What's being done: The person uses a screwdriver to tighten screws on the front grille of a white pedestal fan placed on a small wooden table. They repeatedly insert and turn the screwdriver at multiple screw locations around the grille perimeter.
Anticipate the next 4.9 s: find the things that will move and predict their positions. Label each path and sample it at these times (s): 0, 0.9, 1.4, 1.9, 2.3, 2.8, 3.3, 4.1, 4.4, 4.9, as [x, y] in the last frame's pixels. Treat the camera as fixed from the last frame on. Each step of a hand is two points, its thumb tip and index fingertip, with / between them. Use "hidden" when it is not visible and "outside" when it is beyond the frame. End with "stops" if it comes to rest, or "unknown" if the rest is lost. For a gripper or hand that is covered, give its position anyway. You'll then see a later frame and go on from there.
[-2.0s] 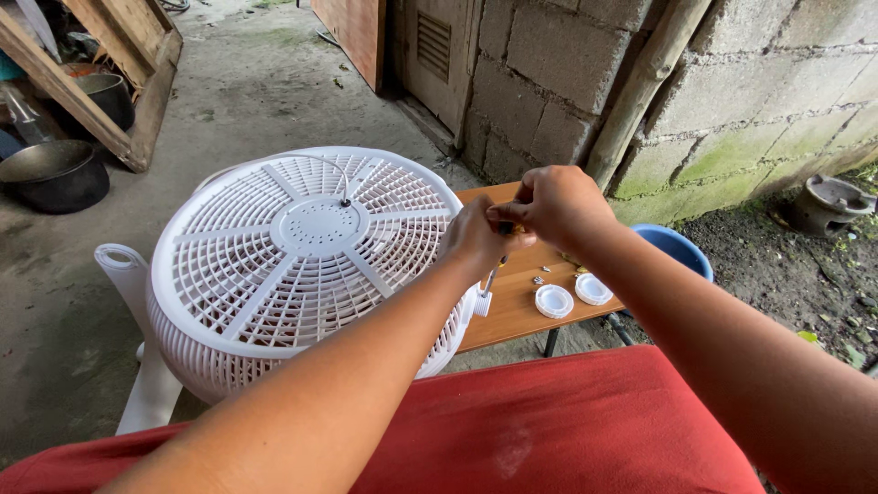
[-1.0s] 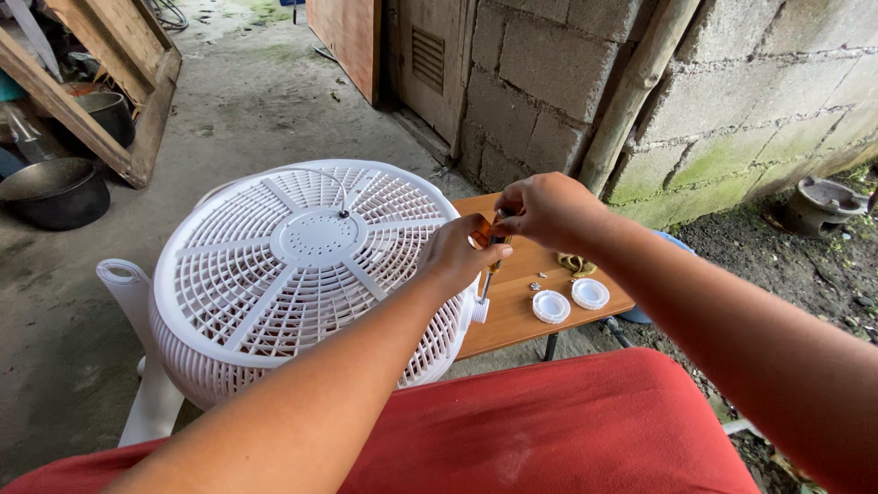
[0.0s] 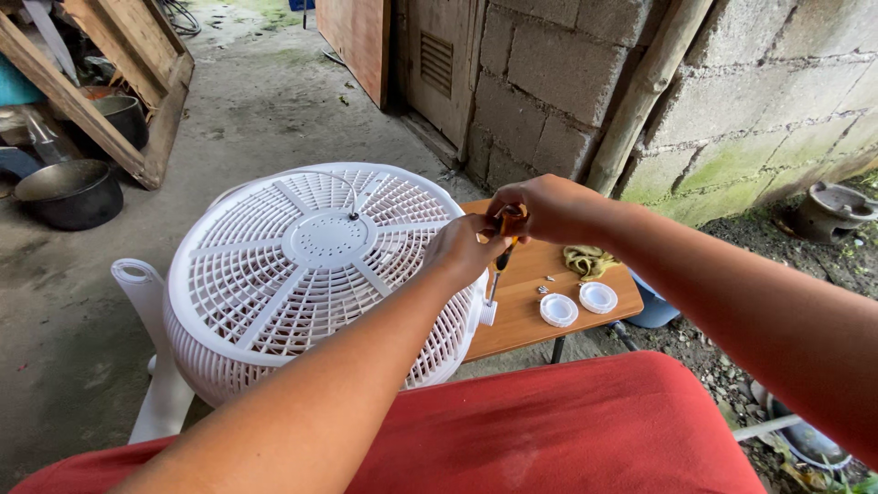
left hand: [508, 242]/[495, 234] [528, 251]/[491, 238] [517, 256]/[492, 245] [517, 254]/[498, 239] [525, 252]/[515, 235] [527, 250]/[498, 239] [511, 256]/[504, 242] [524, 252]/[499, 257] [519, 252]/[505, 245] [516, 249]/[502, 230]
right hand: [505, 234]/[491, 220] [478, 227]/[536, 240] [492, 237]/[506, 227] [508, 237]/[515, 221] [483, 230]/[551, 236] [518, 237]/[502, 225] [498, 237]/[533, 234] [510, 233]/[492, 228] [522, 231]/[512, 226] [492, 226]/[541, 225]

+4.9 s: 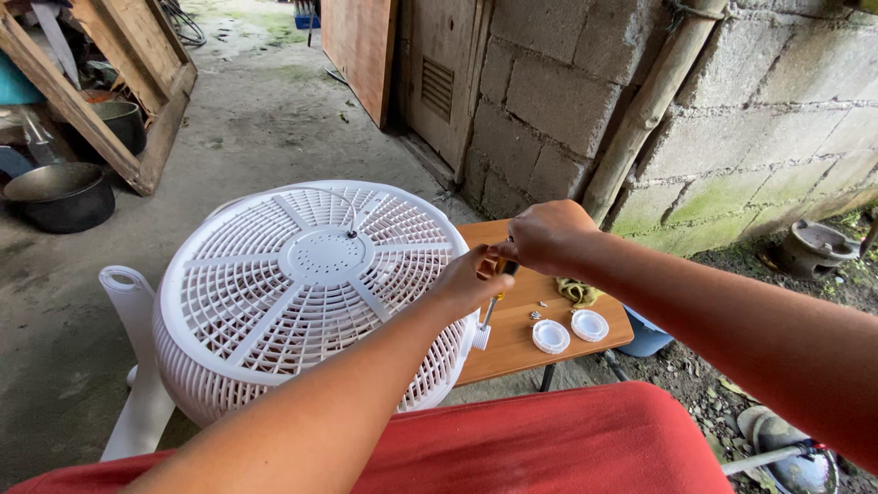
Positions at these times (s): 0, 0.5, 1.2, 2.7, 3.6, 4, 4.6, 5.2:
orange and black screwdriver: [502, 280] [496, 280] [492, 283] [493, 285] [514, 239] [523, 274] [509, 329] [505, 330]
left hand: [513, 278]/[499, 259] [524, 278]/[501, 270] [508, 279]/[493, 263] [506, 280]/[501, 268] [531, 236]/[512, 221] [509, 286]/[512, 285] [502, 337]/[502, 336] [505, 338]/[502, 324]
right hand: [490, 255]/[538, 256] [506, 267]/[483, 251] [499, 263]/[497, 246] [477, 264]/[534, 273] [520, 225]/[531, 214] [524, 282]/[541, 266] [507, 350]/[532, 340] [511, 354]/[528, 340]

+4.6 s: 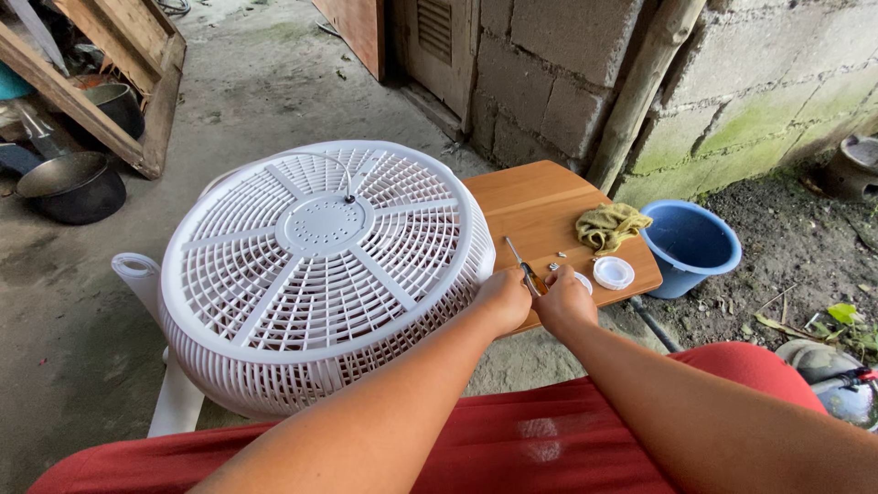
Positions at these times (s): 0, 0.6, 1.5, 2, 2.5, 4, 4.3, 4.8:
orange and black screwdriver: [530, 276] [526, 277] [514, 260] [514, 260] [514, 260] [540, 289] [549, 244] [482, 191]
small metal screw: [561, 254] [561, 254] [561, 254] [561, 254] [561, 254] [557, 252] [565, 235] [557, 224]
left hand: [523, 285]/[523, 284] [526, 285]/[522, 271] [446, 329]/[447, 260] [473, 279]/[455, 227] [482, 274]/[474, 223] [534, 288]/[553, 274] [534, 255]/[548, 232] [506, 187]/[480, 183]
right hand: [528, 297]/[555, 285] [533, 301]/[550, 285] [499, 292]/[507, 278] [500, 288]/[497, 260] [511, 277]/[510, 270] [561, 255]/[567, 249] [566, 241]/[566, 239] [564, 220]/[557, 219]

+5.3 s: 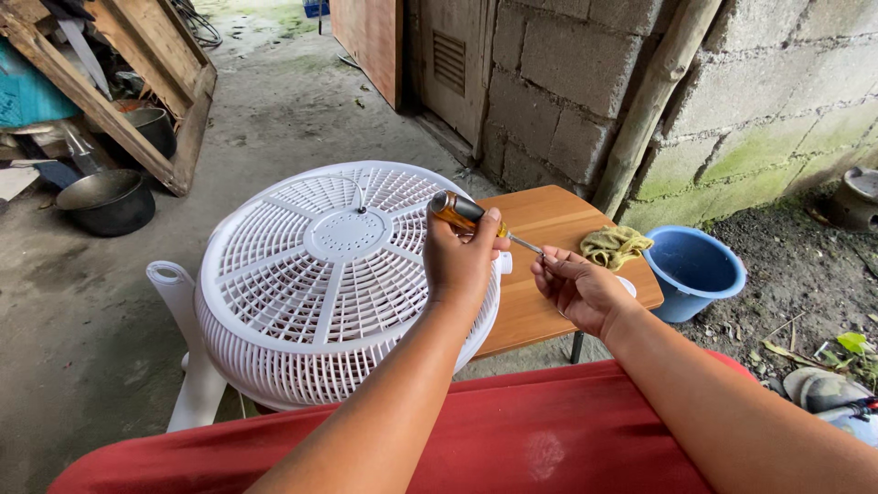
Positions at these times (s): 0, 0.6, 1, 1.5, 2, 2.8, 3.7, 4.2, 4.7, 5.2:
orange and black screwdriver: [477, 222] [480, 223] [471, 222] [462, 226] [465, 242] [498, 247] [515, 245] stops
small metal screw: [546, 255] [542, 259] [543, 261] [535, 261] [507, 279] hidden hidden hidden hidden hidden
left hand: [495, 212]/[476, 215] [499, 215]/[477, 218] [486, 211]/[465, 211] [474, 214]/[456, 215] [483, 236]/[459, 231] [514, 254]/[492, 228] [524, 259]/[506, 219] [522, 260]/[506, 218] [519, 265]/[513, 237] [521, 254]/[502, 237]
right hand: [553, 256]/[544, 251] [551, 260]/[544, 254] [551, 261]/[539, 258] [541, 262]/[532, 254] [544, 282]/[537, 273] [539, 281]/[530, 272] [538, 280]/[532, 271] [537, 279]/[531, 271] [523, 241]/[507, 209] [511, 231]/[498, 202]

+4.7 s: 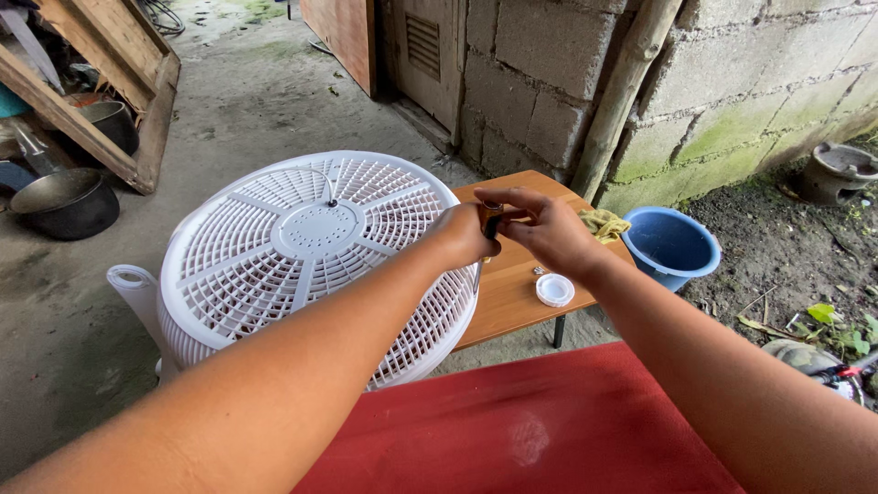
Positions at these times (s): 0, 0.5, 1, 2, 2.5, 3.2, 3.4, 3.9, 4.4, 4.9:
left hand: [496, 253]/[490, 224] [498, 241]/[478, 224] [505, 237]/[486, 222] [498, 233]/[479, 210] [522, 238]/[487, 220] [506, 228]/[473, 221] [510, 226]/[472, 222] [504, 231]/[478, 224] [504, 233]/[491, 229] [518, 241]/[495, 224]
right hand: [498, 229]/[481, 196] [485, 219]/[471, 188] [481, 217]/[462, 189] [473, 216]/[489, 199] [484, 206]/[531, 215] [475, 219]/[479, 206] [467, 213]/[507, 213] [498, 210]/[468, 204] [453, 222]/[497, 210] [469, 214]/[498, 209]

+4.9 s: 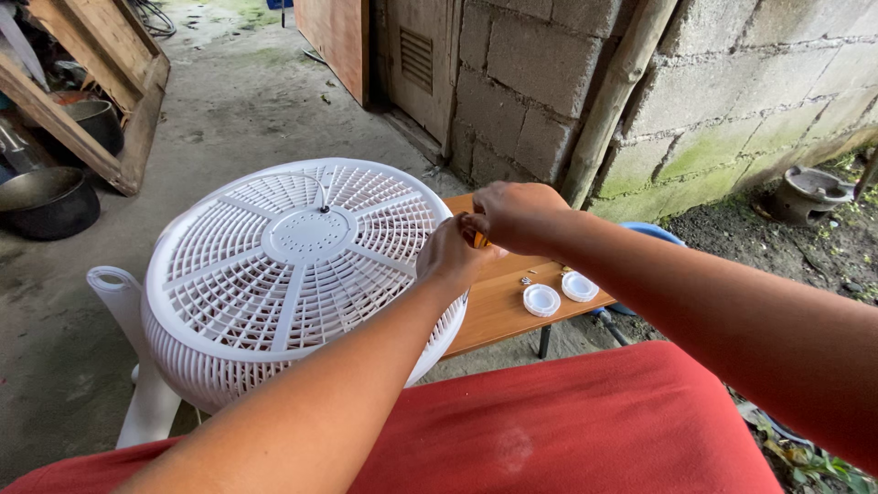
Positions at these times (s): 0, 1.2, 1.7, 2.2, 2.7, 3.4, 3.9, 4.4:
left hand: [505, 251]/[483, 234] [490, 249]/[479, 235] [491, 247]/[473, 232] [508, 243]/[480, 231] [503, 251]/[474, 240] [499, 246]/[478, 232] [488, 247]/[477, 237] [483, 252]/[474, 242]
right hand: [459, 223]/[487, 219] [452, 221]/[489, 230] [483, 226]/[471, 212] [464, 224]/[522, 224] [483, 239]/[478, 219] [463, 232]/[493, 222] [449, 221]/[505, 237] [482, 233]/[469, 223]

